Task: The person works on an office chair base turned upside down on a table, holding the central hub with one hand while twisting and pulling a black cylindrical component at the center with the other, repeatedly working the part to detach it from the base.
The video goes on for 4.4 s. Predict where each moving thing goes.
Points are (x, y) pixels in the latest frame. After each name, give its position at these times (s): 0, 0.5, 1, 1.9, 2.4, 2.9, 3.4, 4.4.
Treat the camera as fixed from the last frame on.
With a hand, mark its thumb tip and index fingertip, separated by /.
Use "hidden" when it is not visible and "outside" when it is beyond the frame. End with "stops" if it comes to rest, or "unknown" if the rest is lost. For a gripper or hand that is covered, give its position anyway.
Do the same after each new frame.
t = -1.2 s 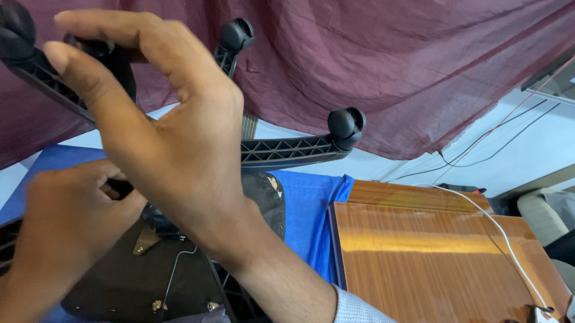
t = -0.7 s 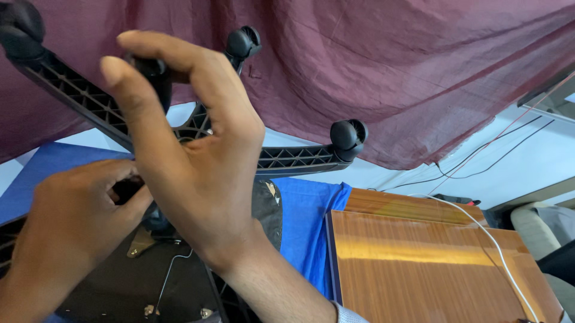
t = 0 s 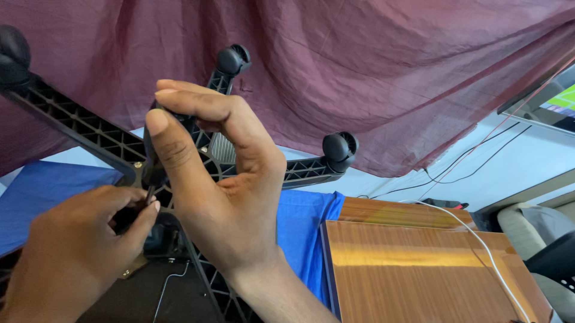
black-handled screwdriver: (156, 153) (160, 145) (146, 130) (147, 142) (156, 129) (160, 127) (150, 123) (156, 128)
left hand: (150, 212)/(138, 202) (155, 209)/(140, 199) (150, 213)/(140, 194) (153, 216)/(142, 198) (154, 214)/(142, 191) (154, 216)/(133, 198) (147, 213)/(128, 196) (170, 217)/(154, 203)
right hand: (157, 127)/(166, 119) (146, 126)/(161, 113) (125, 149)/(135, 119) (149, 139)/(150, 122) (126, 134)/(147, 113) (135, 137)/(157, 109) (126, 130)/(148, 102) (141, 153)/(150, 130)

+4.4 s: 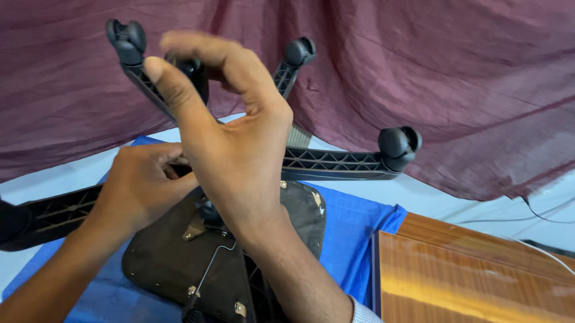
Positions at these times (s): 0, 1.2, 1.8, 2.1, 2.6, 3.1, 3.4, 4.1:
black-handled screwdriver: (195, 87) (196, 100) (202, 94) (193, 95) (207, 92) (203, 97) (214, 88) (210, 90)
left hand: (206, 174)/(199, 162) (207, 178)/(205, 164) (205, 180)/(205, 163) (203, 177)/(189, 174) (205, 176)/(199, 167) (202, 177)/(199, 163) (200, 176)/(203, 160) (200, 176)/(198, 156)
right hand: (156, 80)/(168, 67) (150, 92)/(171, 79) (162, 90)/(182, 75) (165, 93)/(178, 85) (167, 81)/(184, 65) (164, 89)/(180, 76) (181, 76)/(190, 65) (176, 85)/(190, 82)

